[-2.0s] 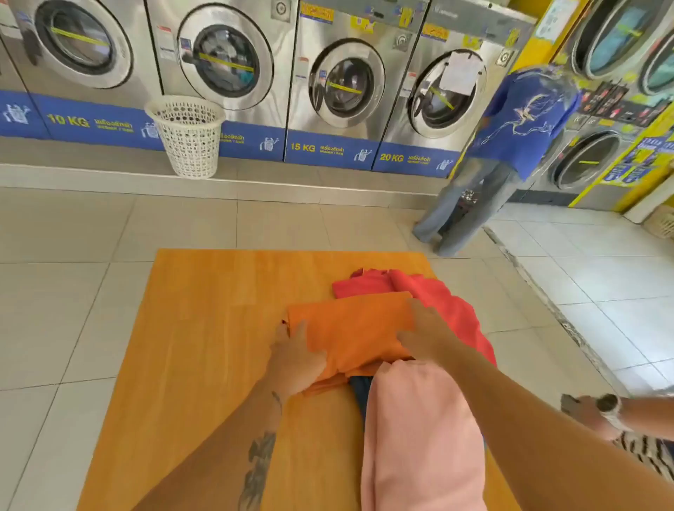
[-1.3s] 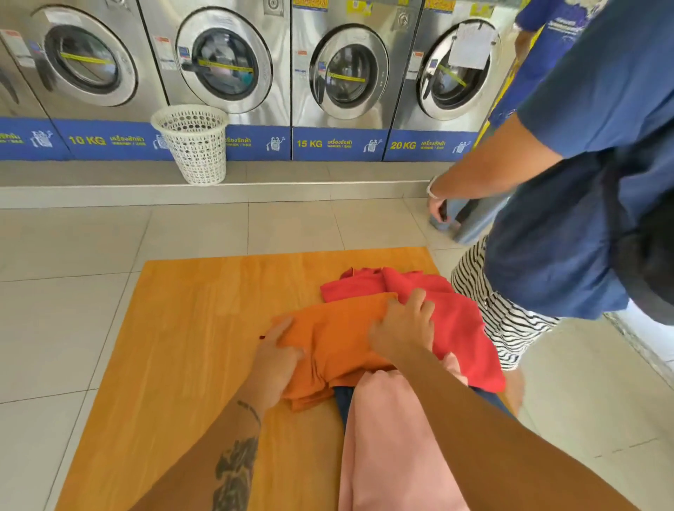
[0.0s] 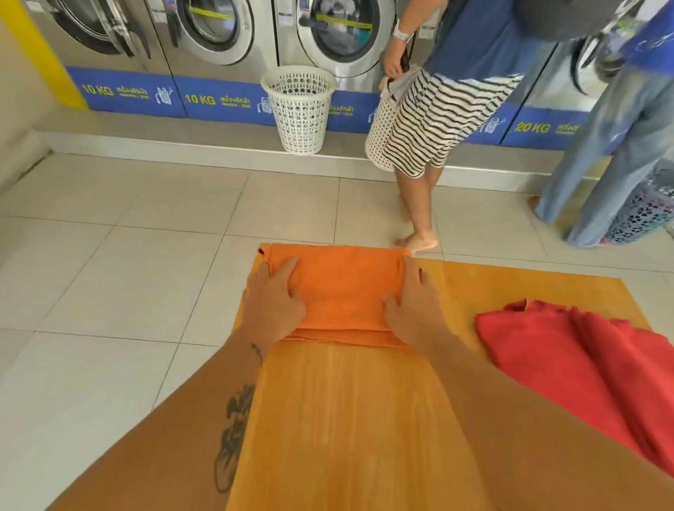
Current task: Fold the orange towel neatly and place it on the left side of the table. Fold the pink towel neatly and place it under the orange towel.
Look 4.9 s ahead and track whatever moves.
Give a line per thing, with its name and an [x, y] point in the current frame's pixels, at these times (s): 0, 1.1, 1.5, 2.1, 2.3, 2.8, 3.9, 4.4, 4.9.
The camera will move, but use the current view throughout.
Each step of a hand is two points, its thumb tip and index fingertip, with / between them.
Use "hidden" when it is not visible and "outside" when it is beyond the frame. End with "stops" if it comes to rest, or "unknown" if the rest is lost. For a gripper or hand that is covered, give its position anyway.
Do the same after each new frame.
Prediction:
pink towel: outside outside outside outside outside outside [324, 454] [339, 422] [340, 412]
left hand: [294, 292]/[294, 256] outside/[534, 455] outside outside/[570, 508] outside/[557, 492] outside/[631, 469] [243, 401]/[218, 346] [306, 432]/[297, 373] [338, 397]/[331, 352]
right hand: [387, 296]/[407, 256] [667, 497]/[653, 432] outside outside outside outside [389, 383]/[385, 333] [412, 396]/[409, 352] [440, 446]/[450, 382]

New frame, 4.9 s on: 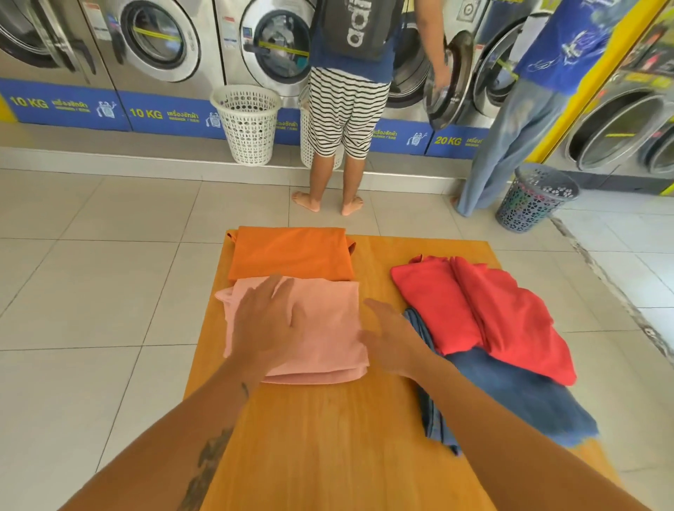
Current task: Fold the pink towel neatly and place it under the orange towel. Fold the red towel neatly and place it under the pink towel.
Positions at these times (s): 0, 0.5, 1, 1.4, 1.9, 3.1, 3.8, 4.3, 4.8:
larger red towel: [513, 317] [513, 317] [514, 314] [520, 312] [507, 341] [479, 402] [290, 443] [295, 435] [295, 435]
left hand: [296, 304]/[290, 284] [480, 321]/[469, 300] [502, 365]/[524, 326] [480, 329]/[500, 309] [455, 347]/[451, 318] [415, 365]/[427, 329] [236, 441]/[231, 396] [298, 380]/[298, 345] [434, 371]/[430, 334]
right hand: [362, 332]/[368, 299] [543, 338]/[547, 311] [550, 379]/[550, 334] [560, 365]/[566, 367] [501, 396]/[510, 410] [508, 339]/[516, 330] [349, 425]/[365, 370] [396, 389]/[405, 351] [506, 373]/[513, 352]

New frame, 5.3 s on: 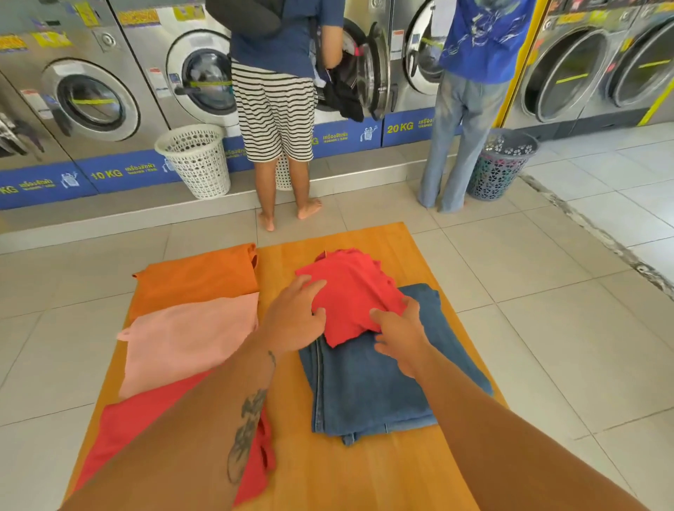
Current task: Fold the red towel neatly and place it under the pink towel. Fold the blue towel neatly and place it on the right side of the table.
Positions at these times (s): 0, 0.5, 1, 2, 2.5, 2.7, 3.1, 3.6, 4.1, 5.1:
smaller red towel: [353, 295] [349, 293] [348, 296] outside outside outside outside stops
folded blue denim cloth: [379, 374] [379, 374] [379, 374] [379, 374] [379, 374] [379, 374] [379, 374] [379, 374] [373, 323] [345, 271]
left hand: [321, 306]/[322, 279] [338, 266]/[342, 247] [316, 276]/[329, 246] outside outside outside [230, 430]/[228, 393] [362, 379]/[329, 346] [343, 327]/[326, 302] [292, 300]/[294, 279]
right hand: [371, 310]/[394, 297] [368, 297]/[398, 282] [382, 298]/[386, 262] outside/[185, 493] outside outside/[201, 508] [346, 415]/[348, 364] [451, 347]/[453, 314] [405, 314]/[405, 279] [376, 281]/[383, 255]

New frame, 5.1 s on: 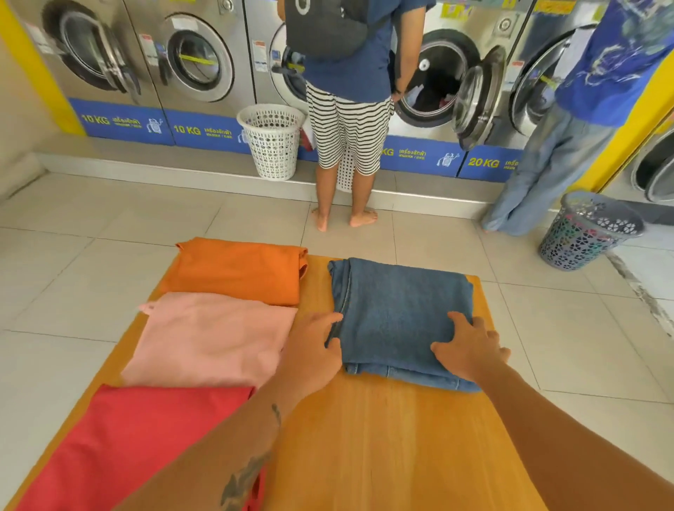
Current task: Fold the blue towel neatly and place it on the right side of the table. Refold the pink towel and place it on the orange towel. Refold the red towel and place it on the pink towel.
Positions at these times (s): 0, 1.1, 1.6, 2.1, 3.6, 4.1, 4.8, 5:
pink towel: [211, 339] [217, 342] [226, 273] [235, 273] [238, 316] stops
larger red towel: [137, 443] [137, 443] [137, 443] [137, 443] [210, 421] [243, 313] [258, 273] [253, 270]
left hand: [334, 336]/[343, 311] [178, 340]/[184, 297] [187, 259]/[180, 226] [178, 274]/[186, 257] [162, 386]/[172, 355] [181, 279]/[183, 255] [205, 264]/[202, 243] [184, 276]/[187, 253]
right hand: [436, 344]/[451, 313] [240, 336]/[262, 308] [264, 257]/[277, 228] [277, 285]/[295, 263] [236, 406]/[273, 347] [262, 295]/[290, 256] [261, 284]/[275, 254] [254, 290]/[269, 263]

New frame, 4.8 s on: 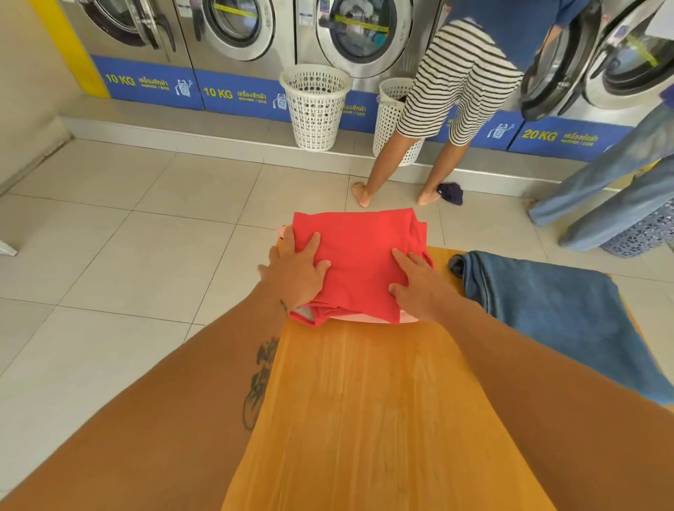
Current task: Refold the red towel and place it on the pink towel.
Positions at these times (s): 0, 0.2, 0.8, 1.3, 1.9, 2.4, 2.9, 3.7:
larger red towel: [356, 263] [356, 261] [352, 240] stops
smaller red towel: outside outside outside outside [378, 510] [361, 316] [364, 251] [361, 251]
left hand: [326, 258]/[314, 232] [322, 276]/[316, 248] outside outside/[320, 495] outside/[350, 446] [323, 295]/[326, 247] [325, 230]/[328, 215] [332, 223]/[327, 210]
right hand: [390, 283]/[397, 246] [392, 291]/[397, 259] outside outside/[409, 503] [418, 509]/[426, 427] [410, 293]/[442, 248] [399, 248]/[401, 234] [379, 232]/[399, 216]

